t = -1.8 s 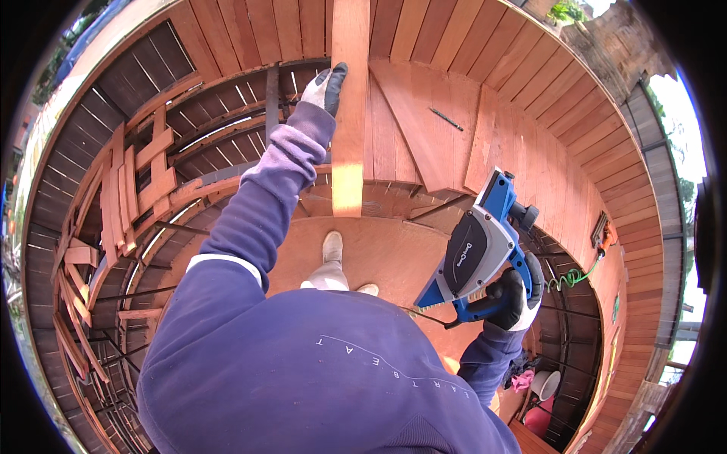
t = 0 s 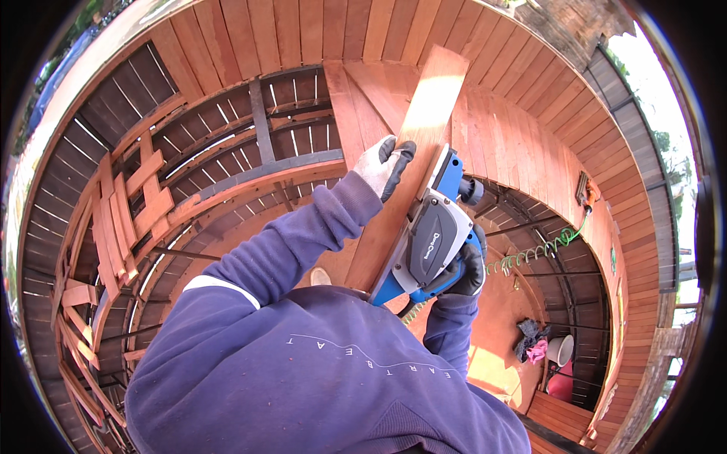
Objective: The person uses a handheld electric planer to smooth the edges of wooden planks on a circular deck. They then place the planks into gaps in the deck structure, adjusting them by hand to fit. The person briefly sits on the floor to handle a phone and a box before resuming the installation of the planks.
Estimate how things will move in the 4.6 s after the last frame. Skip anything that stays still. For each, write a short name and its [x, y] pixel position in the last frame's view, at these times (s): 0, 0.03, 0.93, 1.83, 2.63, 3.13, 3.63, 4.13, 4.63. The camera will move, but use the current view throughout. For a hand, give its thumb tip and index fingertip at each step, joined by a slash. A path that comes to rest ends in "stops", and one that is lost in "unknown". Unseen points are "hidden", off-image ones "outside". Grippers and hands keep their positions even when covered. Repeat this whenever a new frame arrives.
blue electric planer: [432, 233] [433, 232] [466, 206] [490, 229] [467, 318] [463, 296] [456, 280] [457, 285] [458, 290]
light orange wooden plank: [411, 162] [411, 164] [427, 176] [389, 144] [320, 124] [320, 126] [323, 130] [320, 127] [323, 120]
left hand: [411, 148]/[406, 153] [411, 152]/[406, 154] [406, 184]/[412, 180] [385, 141]/[386, 146] [314, 108]/[309, 120] [314, 111]/[309, 123] [316, 109]/[303, 120] [316, 112]/[310, 123] [290, 115]/[281, 119]
right hand: [472, 250]/[476, 226] [472, 250]/[477, 225] [505, 227]/[508, 202] [529, 235]/[532, 224] [462, 308]/[464, 306] [461, 294]/[463, 293] [455, 284]/[458, 281] [452, 288]/[456, 284] [458, 300]/[462, 296]

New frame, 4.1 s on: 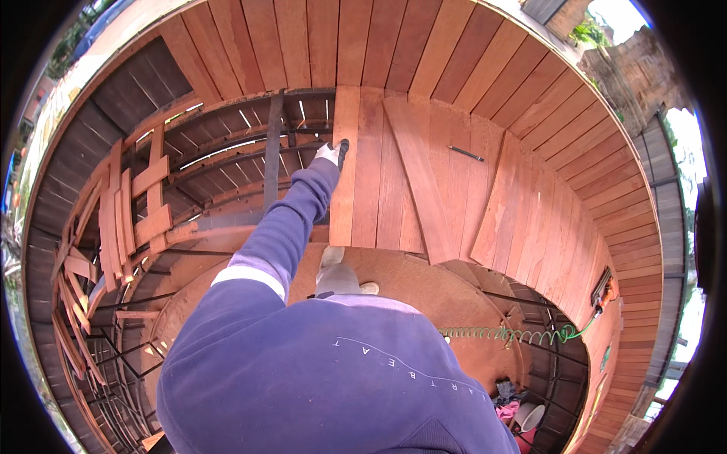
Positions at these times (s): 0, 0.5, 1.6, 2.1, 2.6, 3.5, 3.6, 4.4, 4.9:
blue electric planer: [448, 339] [447, 346] [530, 293] [533, 256] [537, 257] [534, 250] stops
reddish wooden plank: [423, 177] [423, 177] [423, 177] [423, 177] [423, 177] [407, 152] [405, 155] [392, 156] [345, 149]
left hand: [347, 142]/[338, 149] [314, 143]/[306, 141] [283, 172]/[263, 157] [286, 180]/[261, 163] [281, 186]/[256, 167] [284, 187]/[265, 168] [283, 188]/[266, 168] [285, 174]/[265, 157] [291, 184]/[272, 164]
right hand: [441, 343]/[446, 339] [441, 358]/[447, 354] [554, 285]/[561, 276] [556, 240]/[560, 232] [562, 242]/[565, 239] [428, 233]/[449, 202] [428, 231]/[450, 200] [389, 221]/[422, 186] [344, 211]/[373, 181]

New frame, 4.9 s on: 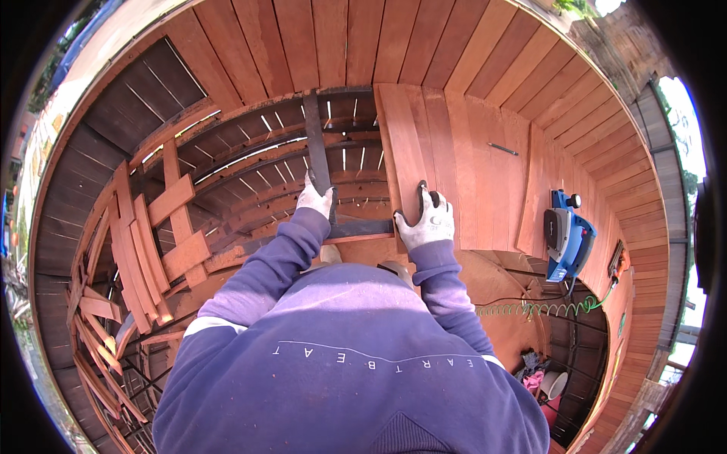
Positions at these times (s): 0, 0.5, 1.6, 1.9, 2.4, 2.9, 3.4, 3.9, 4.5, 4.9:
reddish wooden plank: [406, 157] [397, 150] [402, 160] [403, 162] [416, 166] [418, 28] [413, 160] [406, 159] stops
left hand: [330, 190]/[305, 171] [333, 193]/[308, 171] [365, 143]/[367, 123] [378, 132]/[378, 113] [385, 156]/[413, 128] [423, 33]/[426, 24] [403, 146]/[398, 134] [382, 135]/[376, 113] [382, 119]/[376, 104] [381, 113]/[376, 94]
right hand: [400, 216]/[426, 184] [389, 208]/[412, 180] [392, 255]/[428, 223] [395, 251]/[423, 227] [417, 245]/[459, 220] [434, 228]/[512, 214] [405, 251]/[442, 227] [397, 241]/[424, 219] [396, 238]/[418, 217] [393, 236]/[415, 216]

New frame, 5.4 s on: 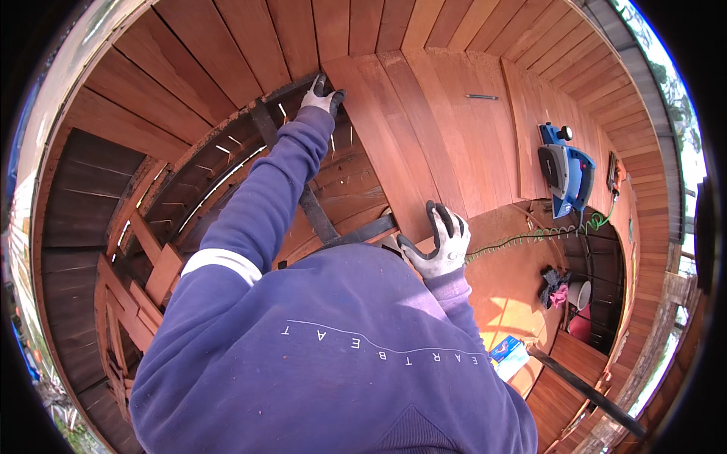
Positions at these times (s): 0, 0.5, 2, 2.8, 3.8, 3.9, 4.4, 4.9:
reddish wooden plank: [381, 143] [379, 145] [452, 126] [336, 165] [334, 160] [334, 160] [333, 160] [408, 106]
left hand: [342, 91]/[330, 75] [341, 90]/[321, 72] [363, 186]/[348, 166] [321, 143]/[313, 147] [320, 138]/[316, 144] [320, 138]/[316, 144] [320, 139]/[314, 144] [382, 107]/[373, 101]
right hand: [407, 240]/[433, 205] [405, 247]/[426, 219] [471, 205]/[498, 167] [407, 253]/[411, 206] [415, 236]/[416, 206] [415, 236]/[416, 206] [415, 237]/[418, 205] [443, 202]/[466, 159]

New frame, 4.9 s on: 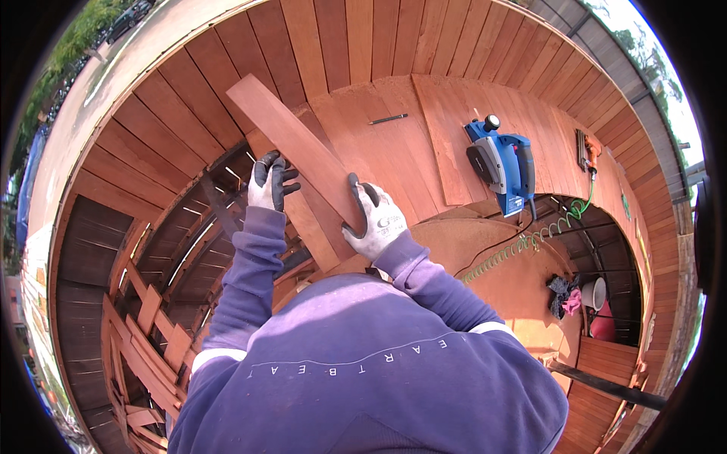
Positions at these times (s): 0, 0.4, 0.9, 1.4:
reddish wooden plank: [304, 151] [360, 158] stops
left hand: [280, 158]/[279, 155] [298, 205]/[287, 196] [292, 210]/[262, 196] [376, 256]/[360, 217]
right hand: [348, 228]/[360, 183] [388, 209]/[400, 180] [449, 174]/[470, 152] [456, 196]/[472, 171]

